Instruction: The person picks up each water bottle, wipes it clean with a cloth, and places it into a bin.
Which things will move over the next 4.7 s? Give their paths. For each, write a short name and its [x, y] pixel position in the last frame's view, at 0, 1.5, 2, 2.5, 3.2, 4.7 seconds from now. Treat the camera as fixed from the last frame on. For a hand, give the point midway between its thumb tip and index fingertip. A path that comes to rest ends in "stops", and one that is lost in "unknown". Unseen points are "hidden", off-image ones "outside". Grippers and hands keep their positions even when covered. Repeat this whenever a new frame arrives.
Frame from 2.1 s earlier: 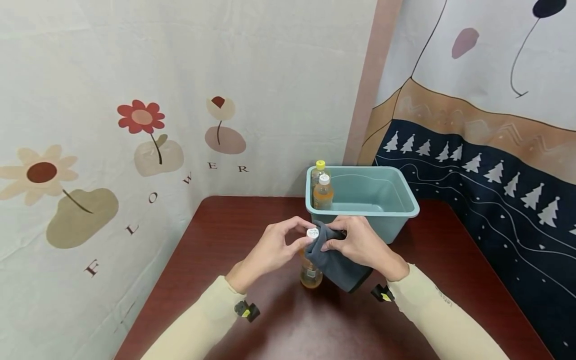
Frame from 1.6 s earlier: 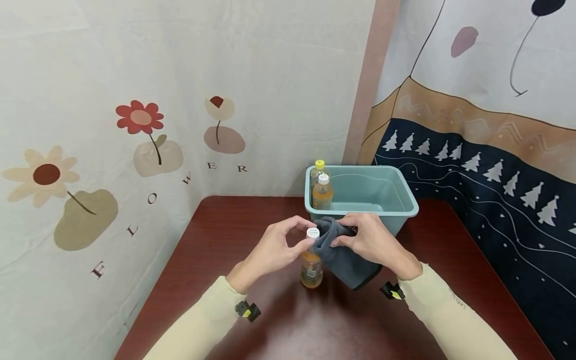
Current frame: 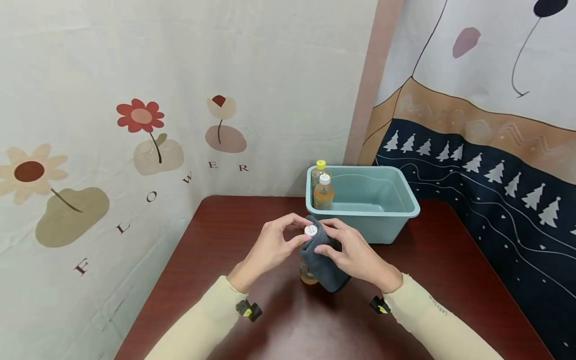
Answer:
dark gray cloth: [324, 263] [339, 289] [340, 278] [336, 263] [340, 270] [340, 266]
right hand: [306, 239] [313, 272] [313, 258] [310, 239] [315, 250] [313, 245]

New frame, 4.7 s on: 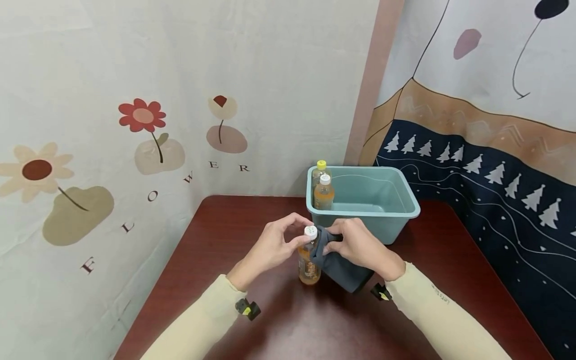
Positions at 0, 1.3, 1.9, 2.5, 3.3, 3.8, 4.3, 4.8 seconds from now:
white-capped bottle of amber drink: [309, 261] [310, 261] [310, 260] [310, 260] [309, 262] [309, 262] [313, 250] [322, 203]
dark gray cloth: [340, 266] [342, 272] [339, 288] [340, 282] [338, 262] [339, 261] [351, 260] [368, 270]
left hand: [304, 234] [305, 234] [305, 234] [305, 234] [304, 235] [304, 235] [307, 219] [308, 166]
right hand: [313, 245] [316, 256] [315, 273] [315, 265] [311, 243] [311, 239] [328, 241] [346, 250]

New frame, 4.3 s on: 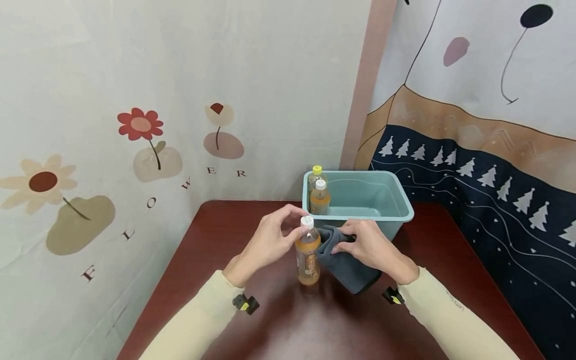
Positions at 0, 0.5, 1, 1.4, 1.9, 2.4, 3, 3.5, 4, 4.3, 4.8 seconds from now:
white-capped bottle of amber drink: [308, 255] [316, 209] [347, 181] [353, 185] [344, 200] [342, 198] stops
dark gray cloth: [347, 264] [363, 274] [368, 277] [369, 277] [372, 279] [374, 281] [379, 281] [399, 274] [413, 272] [403, 273] [399, 268]
left hand: [302, 224] [302, 172] [336, 148] [346, 160] [342, 180] [339, 177] [340, 177] [314, 184] [278, 207] [261, 219] [251, 233]
right hand: [324, 245] [341, 254] [346, 257] [348, 256] [350, 257] [350, 260] [358, 261] [381, 254] [399, 254] [391, 257] [393, 255]

